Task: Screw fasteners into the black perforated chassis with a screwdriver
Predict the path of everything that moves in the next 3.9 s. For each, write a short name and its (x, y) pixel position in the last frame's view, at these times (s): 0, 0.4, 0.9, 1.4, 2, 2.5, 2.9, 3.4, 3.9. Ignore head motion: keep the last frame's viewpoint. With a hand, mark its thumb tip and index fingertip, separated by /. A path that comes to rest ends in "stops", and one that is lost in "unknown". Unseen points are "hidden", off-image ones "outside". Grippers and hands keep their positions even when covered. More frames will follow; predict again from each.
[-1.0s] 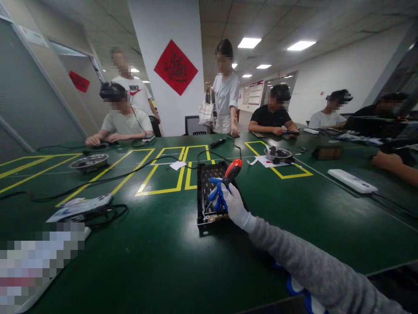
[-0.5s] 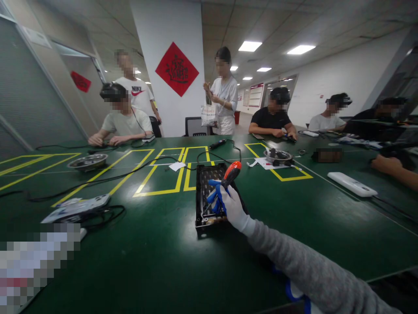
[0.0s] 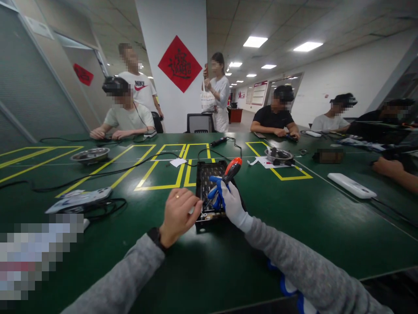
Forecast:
red and black screwdriver: (227, 177) (221, 176) stops
left hand: (207, 205)/(204, 203) (209, 204)/(209, 210) stops
right hand: (222, 182)/(214, 180) (216, 184)/(210, 180) (216, 184)/(212, 179) (216, 184)/(211, 181) (215, 185)/(211, 184) (214, 185)/(210, 182) (215, 185)/(210, 181) stops

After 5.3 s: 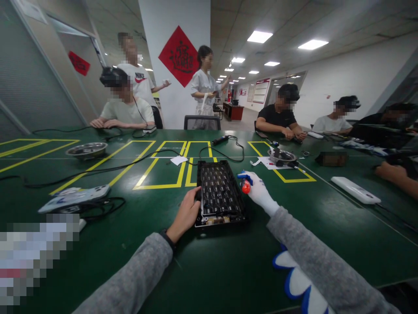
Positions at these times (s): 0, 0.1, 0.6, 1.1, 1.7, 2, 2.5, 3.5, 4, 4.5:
red and black screwdriver: (246, 187) (247, 187) (247, 199) (250, 206) stops
right hand: (246, 183)/(240, 177) (248, 185)/(239, 180) (247, 186)/(237, 181) (225, 191)/(225, 189) (224, 199)/(224, 195) (226, 200)/(224, 194) (226, 198)/(226, 190) (224, 211)/(228, 208) (223, 214)/(226, 206) (227, 209)/(230, 201)

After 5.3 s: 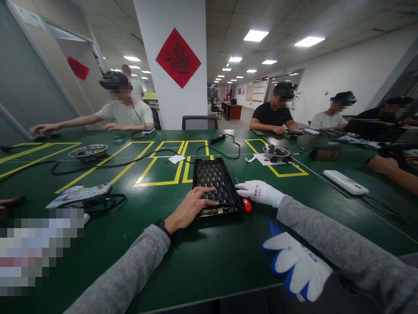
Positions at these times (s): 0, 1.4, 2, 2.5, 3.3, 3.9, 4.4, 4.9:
red and black screwdriver: (245, 201) hidden (228, 168) (226, 170) (228, 172) (227, 171) stops
left hand: (206, 201)/(218, 205) (217, 194)/(217, 195) (218, 199)/(218, 199) stops

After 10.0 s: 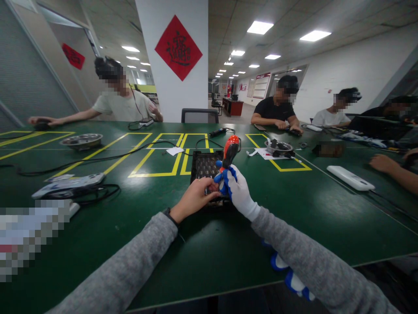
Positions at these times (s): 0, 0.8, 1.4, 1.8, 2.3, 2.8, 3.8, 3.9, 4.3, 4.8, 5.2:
red and black screwdriver: (227, 160) (231, 162) (230, 162) (228, 161) (229, 165) (230, 164) (230, 162) (231, 162) (231, 163) (232, 163) (239, 163)
left hand: (219, 193)/(217, 191) (218, 191)/(219, 192) (219, 192)/(218, 190) (218, 191)/(219, 192) (219, 192)/(218, 192) (219, 192)/(217, 189) (219, 192)/(219, 191) (220, 192)/(218, 190) (218, 191)/(219, 192) (208, 178)/(211, 192) (216, 191)/(215, 189)
right hand: (228, 170)/(220, 165) (228, 170)/(222, 166) (226, 172)/(222, 166) (227, 171)/(222, 166) (227, 171)/(222, 169) (227, 172)/(222, 168) (229, 170)/(223, 167) (230, 170)/(224, 166) (230, 170)/(224, 165) (230, 170)/(224, 165) (238, 169)/(233, 160)

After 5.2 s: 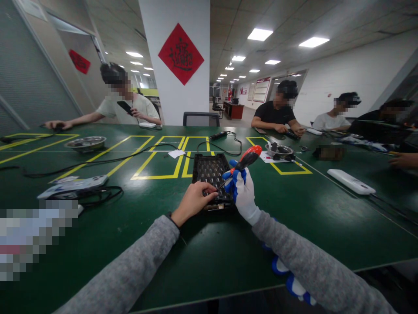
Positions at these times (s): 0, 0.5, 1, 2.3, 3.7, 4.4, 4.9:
red and black screwdriver: (240, 167) (241, 166) (245, 166) (235, 167) (244, 152) (248, 190) hidden
left hand: (218, 194)/(216, 192) (215, 193)/(216, 188) (213, 191)/(216, 186) (206, 179)/(217, 197) (205, 179)/(215, 192) (194, 186)/(189, 190) (194, 183)/(189, 190)
right hand: (239, 172)/(234, 163) (240, 173)/(235, 163) (244, 171)/(238, 163) (234, 175)/(228, 170) (245, 156)/(240, 160) (229, 174)/(231, 170) (212, 185)/(212, 182)

